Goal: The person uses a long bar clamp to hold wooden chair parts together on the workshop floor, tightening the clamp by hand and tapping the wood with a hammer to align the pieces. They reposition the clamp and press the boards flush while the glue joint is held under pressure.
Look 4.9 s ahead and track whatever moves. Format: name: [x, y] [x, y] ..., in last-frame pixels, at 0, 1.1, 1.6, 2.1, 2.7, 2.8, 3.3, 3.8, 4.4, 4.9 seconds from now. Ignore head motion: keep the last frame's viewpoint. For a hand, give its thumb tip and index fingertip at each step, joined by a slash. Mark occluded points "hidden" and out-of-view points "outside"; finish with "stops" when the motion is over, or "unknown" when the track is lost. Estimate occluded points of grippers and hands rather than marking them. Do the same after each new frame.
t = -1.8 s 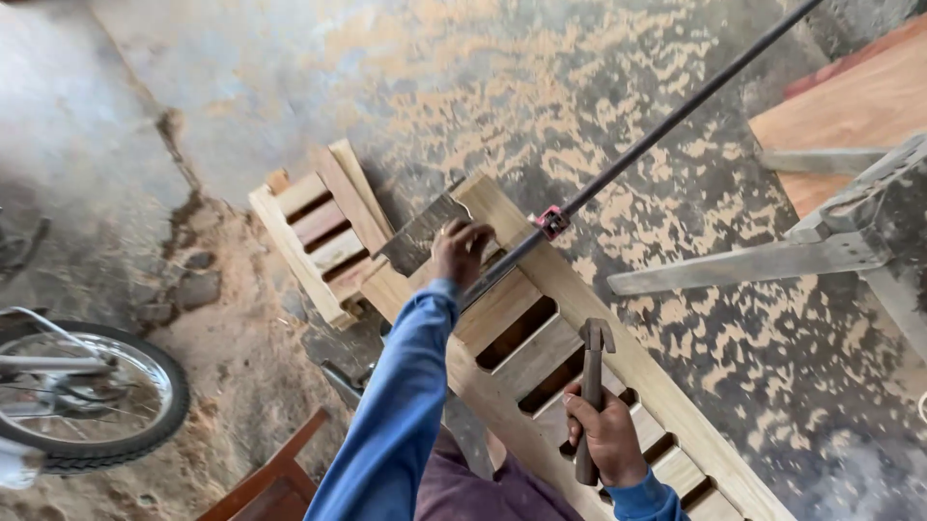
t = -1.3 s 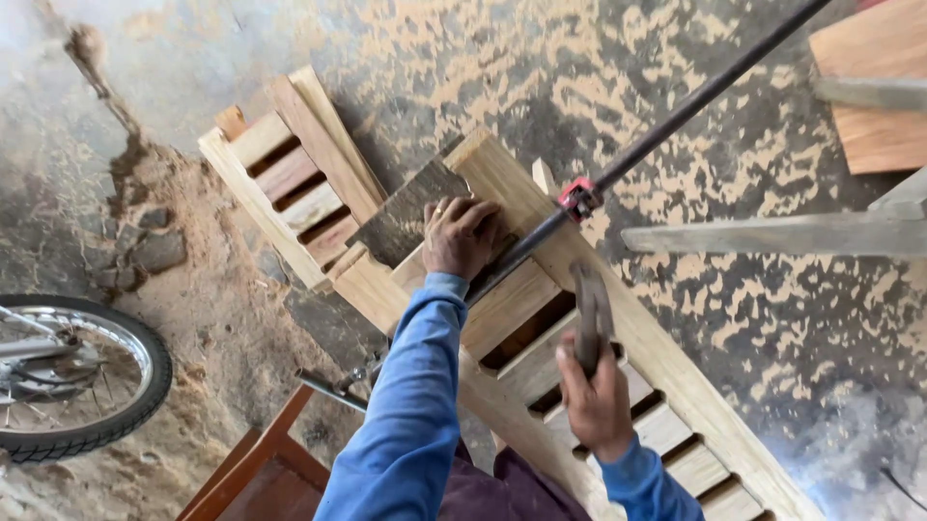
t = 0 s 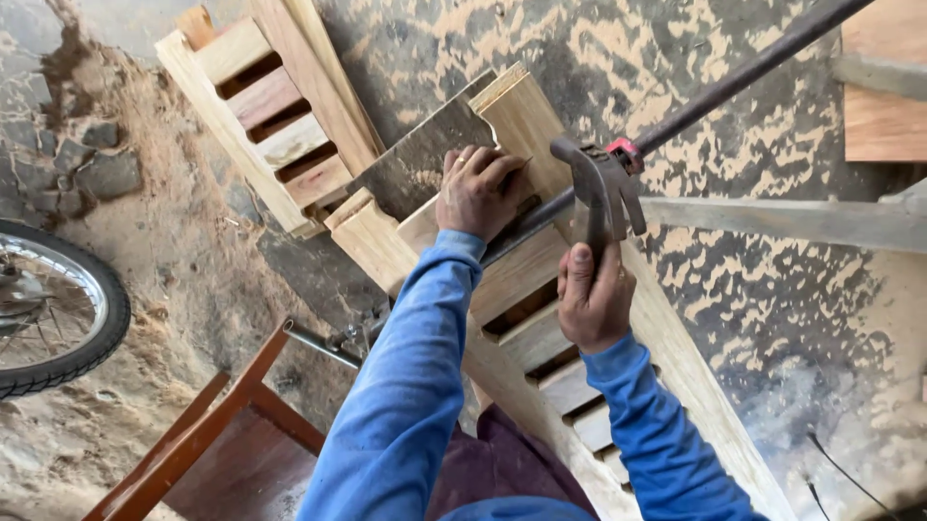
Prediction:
claw hammer: [598, 214] [572, 210] [594, 217] [620, 242] [573, 212] [617, 232] [576, 222] [573, 211] [565, 210] [574, 207]
left hand: [526, 179]/[521, 167] [526, 185]/[522, 169] [502, 161]/[492, 156] [497, 167]/[493, 157] [498, 165]/[495, 155] [499, 163]/[496, 153] [503, 165]/[500, 154] [498, 168]/[499, 152] [376, 211]/[368, 195] [371, 280]/[374, 266]
right hand: [576, 248]/[574, 244] [568, 241]/[574, 233] [572, 250]/[569, 239] [573, 265]/[567, 250] [562, 244]/[567, 231] [572, 261]/[570, 244] [563, 253]/[564, 249] [560, 243]/[577, 228] [552, 238]/[568, 229] [553, 235]/[569, 245]

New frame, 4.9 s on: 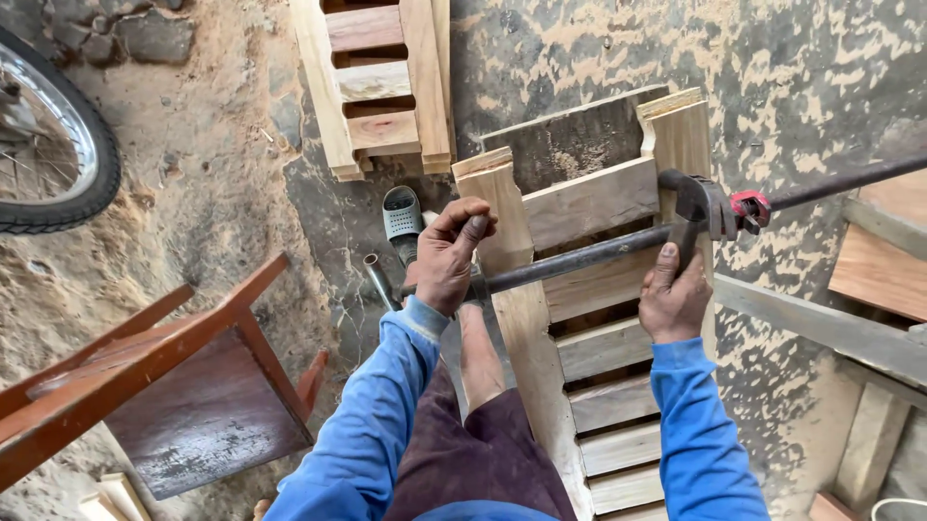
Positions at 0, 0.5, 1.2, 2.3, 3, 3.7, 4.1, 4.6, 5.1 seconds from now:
claw hammer: [692, 224] [700, 218] [663, 251] [581, 274] [606, 302] [588, 268] [621, 276] [596, 292] [605, 309]
left hand: [481, 221]/[487, 210] [491, 223]/[490, 211] [530, 219]/[528, 210] [534, 223]/[530, 215] [530, 219]/[527, 214] [513, 184]/[490, 139] [521, 207]/[512, 182] [506, 194]/[509, 184] [508, 201]/[513, 192]
right hand: [666, 243]/[665, 258] [674, 238]/[670, 251] [638, 280]/[629, 278] [565, 306]/[570, 295] [572, 323]/[576, 300] [565, 299]/[570, 288] [599, 308]/[591, 299] [580, 320]/[576, 303] [564, 335]/[574, 304]

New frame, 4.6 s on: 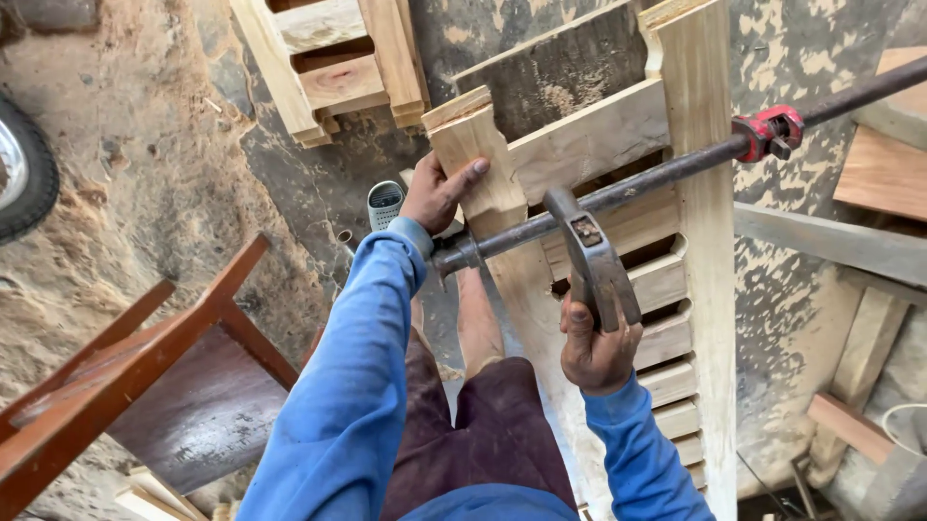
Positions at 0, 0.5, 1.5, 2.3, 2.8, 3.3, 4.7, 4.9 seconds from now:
claw hammer: [591, 268] [603, 285] [634, 337] [655, 356] [630, 346] [559, 262] [560, 336] [567, 337]
long slatted wooden panel: [623, 260] [623, 260] [623, 260] [623, 260] [623, 260] [623, 260] [633, 293] [632, 295]
long bar clamp with red jaw: [688, 164] [688, 164] [688, 164] [688, 164] [688, 164] [688, 164] [642, 184] [643, 180]
left hand: [477, 164]/[478, 150] [480, 172]/[483, 159] [482, 177]/[486, 168] [480, 178]/[485, 169] [477, 178]/[479, 165] [477, 183]/[479, 172] [476, 168]/[466, 154] [475, 164]/[464, 150]
right hand: [578, 302]/[570, 280] [563, 321]/[567, 281] [571, 328]/[570, 300] [589, 362]/[584, 310] [571, 340]/[565, 302] [559, 319]/[554, 299] [546, 350]/[567, 347] [546, 345]/[569, 344]

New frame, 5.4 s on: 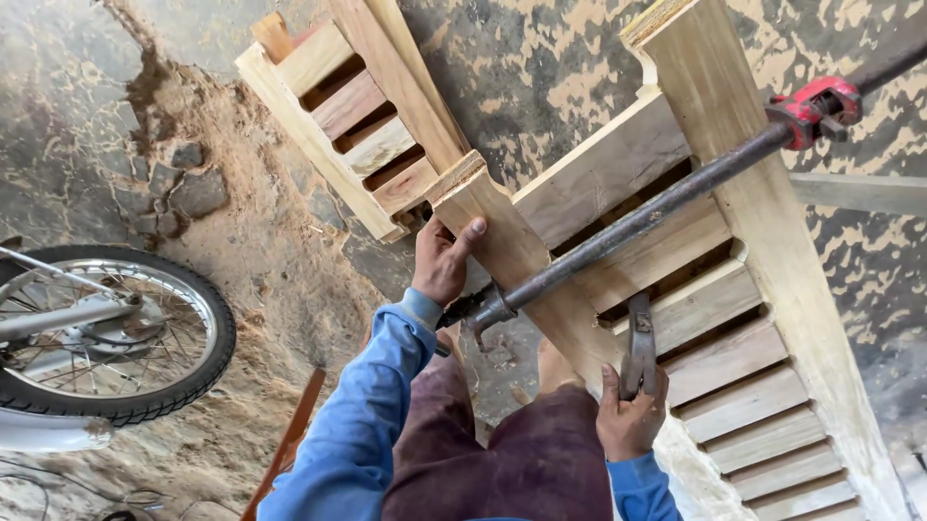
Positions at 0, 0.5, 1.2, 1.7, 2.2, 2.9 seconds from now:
claw hammer: [639, 357] [621, 349] [611, 358] [617, 363] [559, 320] [573, 330]
long slatted wooden panel: [695, 307] [707, 316] [715, 319] [728, 332] [639, 328] [613, 319]
long bar clamp with red jaw: [710, 174] [728, 171] [683, 183] [694, 200] [652, 187] [639, 188]
left hand: [479, 222]/[477, 202] [498, 228]/[493, 207] [442, 235]/[437, 223] [467, 162]/[457, 174] [458, 140]/[454, 151] [453, 134]/[451, 147]
right hand: [602, 361]/[633, 354] [604, 369]/[630, 361] [600, 380]/[631, 371] [610, 387]/[636, 370] [541, 354]/[534, 346] [534, 354]/[526, 343]

